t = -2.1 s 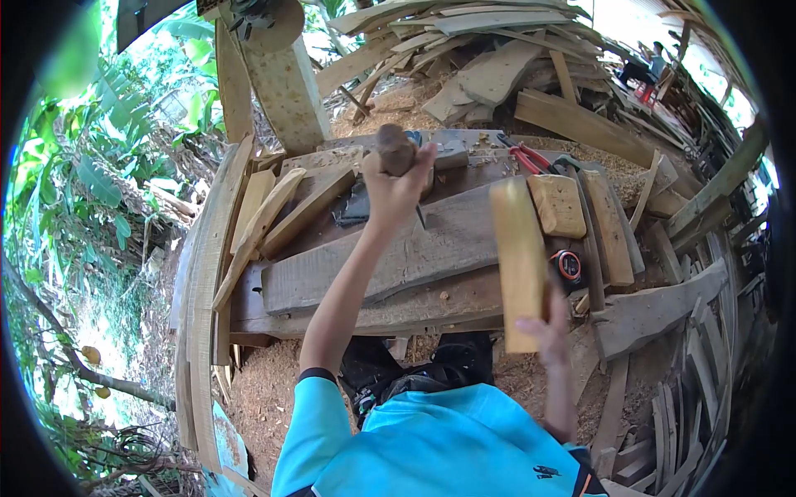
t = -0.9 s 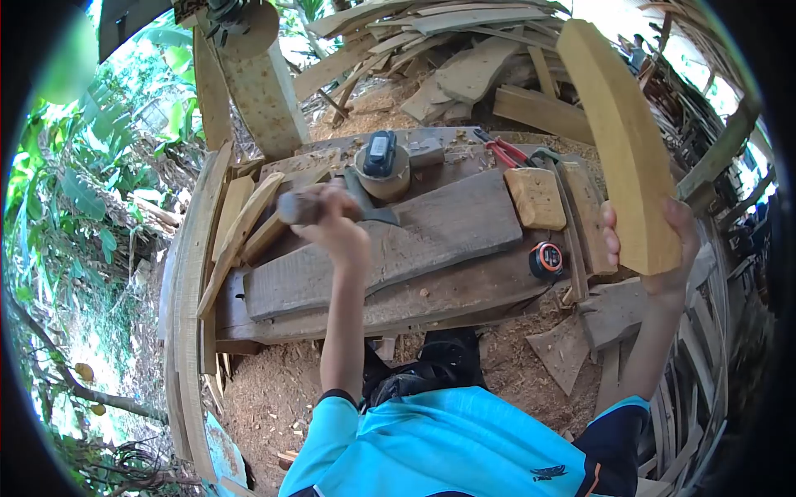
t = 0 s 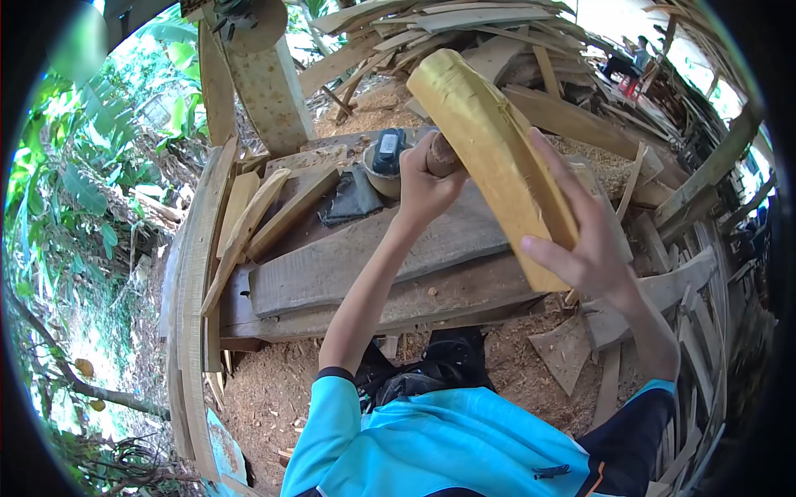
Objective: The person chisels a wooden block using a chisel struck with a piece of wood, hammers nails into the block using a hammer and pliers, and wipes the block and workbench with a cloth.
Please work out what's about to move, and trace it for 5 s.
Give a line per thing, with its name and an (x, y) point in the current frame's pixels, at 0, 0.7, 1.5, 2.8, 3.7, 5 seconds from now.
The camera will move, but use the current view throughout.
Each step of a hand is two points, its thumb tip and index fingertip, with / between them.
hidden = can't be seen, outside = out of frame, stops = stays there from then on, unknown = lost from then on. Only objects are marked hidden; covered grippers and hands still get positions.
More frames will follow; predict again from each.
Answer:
wooden-handled chisel: (439, 162) (369, 215) (376, 292) (473, 258) (584, 209) (584, 213)
long yellow piece of wood: (498, 162) (511, 219) (501, 214) stops
red-handled pliers: (510, 148) (510, 148) (510, 148) (584, 213) (547, 211) (547, 211)
left hand: (473, 151)/(460, 152) (366, 205)/(361, 212) (354, 311)/(344, 307) (475, 269)/(473, 251) (501, 161)/(501, 158) (499, 183)/(500, 182)
right hand: (555, 231)/(554, 128) (514, 254)/(535, 206) (503, 136)/(508, 127) (586, 223)/(596, 210) (587, 258)/(586, 244) (522, 191)/(540, 161)

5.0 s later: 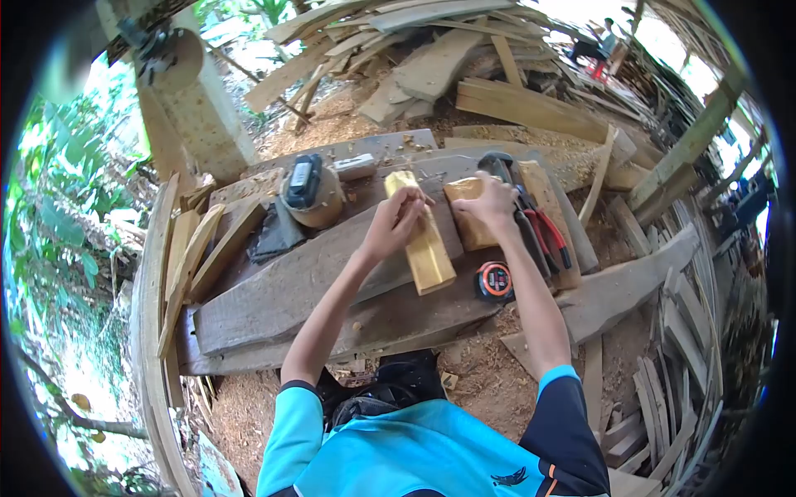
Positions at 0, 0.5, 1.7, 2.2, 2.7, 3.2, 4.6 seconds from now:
wooden-handled chisel: (527, 231) (527, 231) (499, 222) (488, 223) stops
rectangular wooden block: (475, 212) (351, 216) (323, 290) stops
wooden-handled claw hammer: (522, 230) (522, 230) (522, 230) (526, 241) (554, 190) (437, 326) (382, 350)
small metal nail: (425, 199) hidden hidden hidden hidden (275, 292) (301, 291)
left hand: (416, 206)/(418, 203) (260, 266)/(261, 267) (269, 281)/(271, 280) (268, 283)/(268, 283) (255, 286)/(254, 280) (278, 300)/(282, 290) (302, 298)/(300, 289)
right hand: (457, 204)/(478, 167) (346, 253)/(327, 181) (494, 234)/(504, 212) (515, 246)/(530, 230) (548, 199)/(559, 189) (418, 324)/(418, 322) (361, 357)/(361, 339)

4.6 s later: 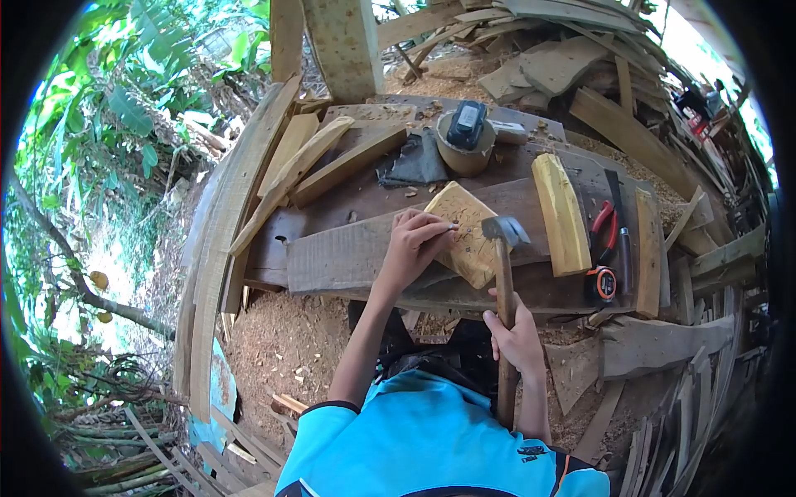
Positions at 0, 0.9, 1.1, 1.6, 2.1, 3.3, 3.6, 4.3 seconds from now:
wooden-handled claw hammer: (506, 313) (511, 307) (513, 305) (528, 299) (551, 289) (540, 257) stops
red-handled pliers: (604, 226) (604, 226) (604, 226) (604, 226) (604, 226) (604, 226) (605, 220) (634, 218)
small metal nail: hidden hidden hidden hidden (426, 212) (447, 242) stops
left hand: (449, 236)/(451, 226) (450, 240)/(449, 229) (451, 240)/(450, 229) (422, 224)/(429, 214) (414, 217)/(421, 210) (449, 253)/(445, 240) stops
right hand: (489, 314)/(491, 296) (494, 308)/(508, 267) (498, 310)/(509, 268) (509, 309)/(522, 259) (524, 307)/(542, 259) (553, 205)/(554, 196) (591, 222)/(609, 222) (626, 255)/(631, 232)

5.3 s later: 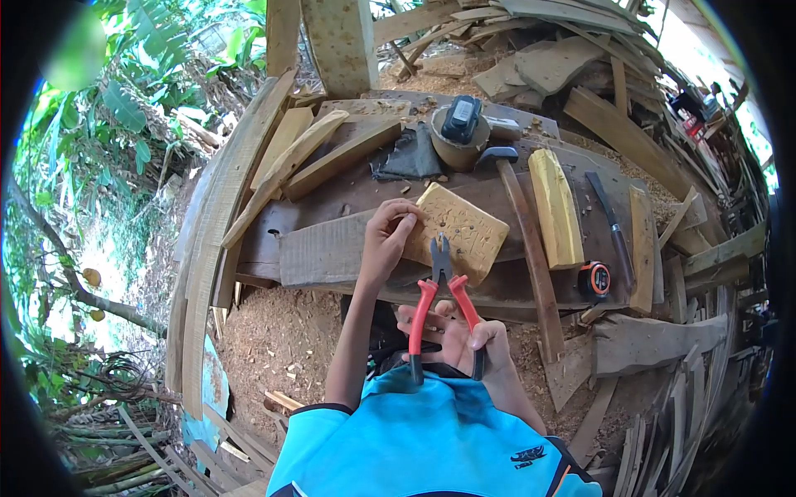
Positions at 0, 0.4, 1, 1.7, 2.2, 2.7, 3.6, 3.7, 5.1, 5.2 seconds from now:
red-handled pliers: (444, 298) (448, 296) (439, 298) (442, 298) (438, 294) (455, 300) (449, 296) (446, 296) (470, 341) (478, 339)
left hand: (412, 217)/(419, 214) (413, 216)/(418, 212) (421, 214)/(425, 196) (474, 205)/(457, 208) (476, 202)/(457, 208) (461, 196)/(453, 202) (456, 189)/(452, 198) (457, 190)/(453, 199) (442, 244)/(460, 229) (439, 234)/(457, 220)
right hand: (480, 349)/(439, 307) (470, 339)/(451, 310) (441, 342)/(429, 316) (438, 338)/(430, 320) (431, 333)/(427, 321) (484, 336)/(465, 319) (446, 337)/(444, 321) (446, 341)/(441, 323) (510, 391)/(470, 353) (515, 392)/(473, 353)

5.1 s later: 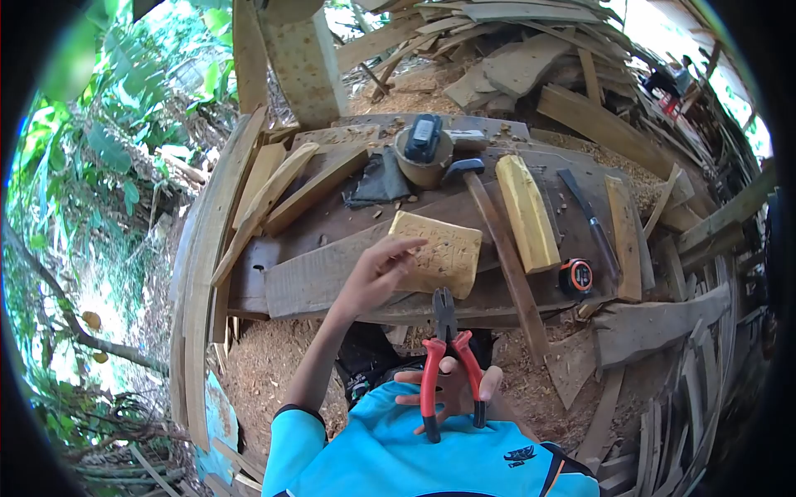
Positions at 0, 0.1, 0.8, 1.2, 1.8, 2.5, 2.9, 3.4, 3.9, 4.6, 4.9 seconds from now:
wooden-handled claw hammer: (509, 256) (509, 256) (509, 256) (509, 256) (509, 256) (509, 256) (506, 255) (508, 264) (504, 262) (500, 261) (567, 268)
red-handled pliers: (448, 354) (455, 351) (567, 374) (600, 375) (591, 231) (571, 222) (577, 229) stops
left hand: (410, 264)/(426, 248) (407, 255)/(422, 239) (553, 176)/(556, 169) (550, 172)/(559, 168) (457, 265)/(454, 224) (448, 297)/(449, 219) (451, 295)/(445, 224) (544, 187)/(549, 173) (551, 179)/(549, 176) (423, 247)/(428, 235) (405, 242)/(406, 230)
right hand: (492, 398)/(444, 366) (497, 399)/(447, 366) (577, 413)/(573, 408) (595, 400)/(593, 389) (593, 245)/(601, 244) (569, 233)/(579, 221) (512, 331)/(529, 287) (512, 328)/(527, 286) (518, 327)/(527, 287) (498, 315)/(517, 277) (527, 368)/(541, 320)

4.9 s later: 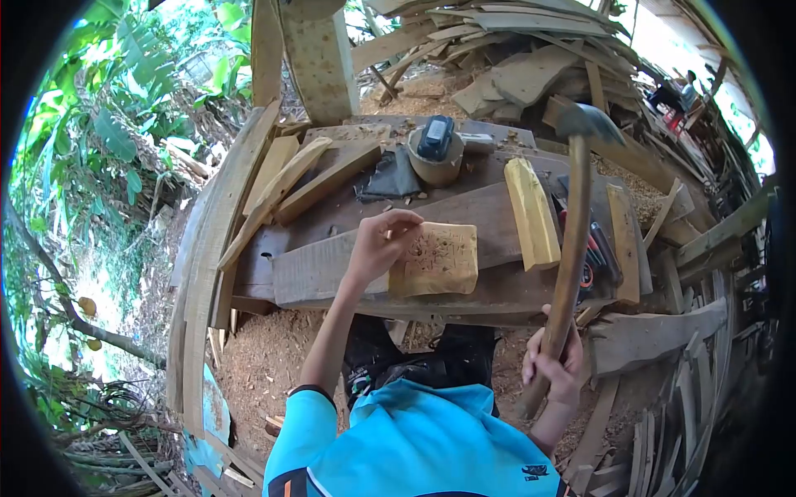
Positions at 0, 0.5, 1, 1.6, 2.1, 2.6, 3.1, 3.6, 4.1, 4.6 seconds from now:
rectangular wooden block: (434, 258) (434, 258) (434, 258) (438, 256) (412, 247) stops
wooden-handled claw hammer: (571, 261) (525, 317) (511, 328) (502, 319) (499, 313) (497, 314) (497, 319) (501, 318) (494, 312) (480, 305)
small metal nail: hidden (432, 234) (460, 240) (437, 220) (397, 247) (402, 251) (425, 225) (419, 232) stops
left hand: (417, 233)/(418, 221) (432, 240)/(431, 217) (460, 245)/(461, 224) (437, 224)/(433, 209) (398, 248)/(388, 224) (400, 255)/(391, 234) (421, 229)/(418, 202) (419, 232)/(412, 208) (423, 238)/(418, 210) (423, 239)/(417, 211)
right hand: (533, 355)/(546, 309) (501, 346)/(503, 325) (494, 340)/(492, 321) (487, 333)/(488, 315) (485, 325)/(488, 317) (485, 326)/(487, 306) (484, 331)/(487, 311) (490, 329)/(499, 293) (481, 328)/(492, 281) (466, 320)/(478, 274)

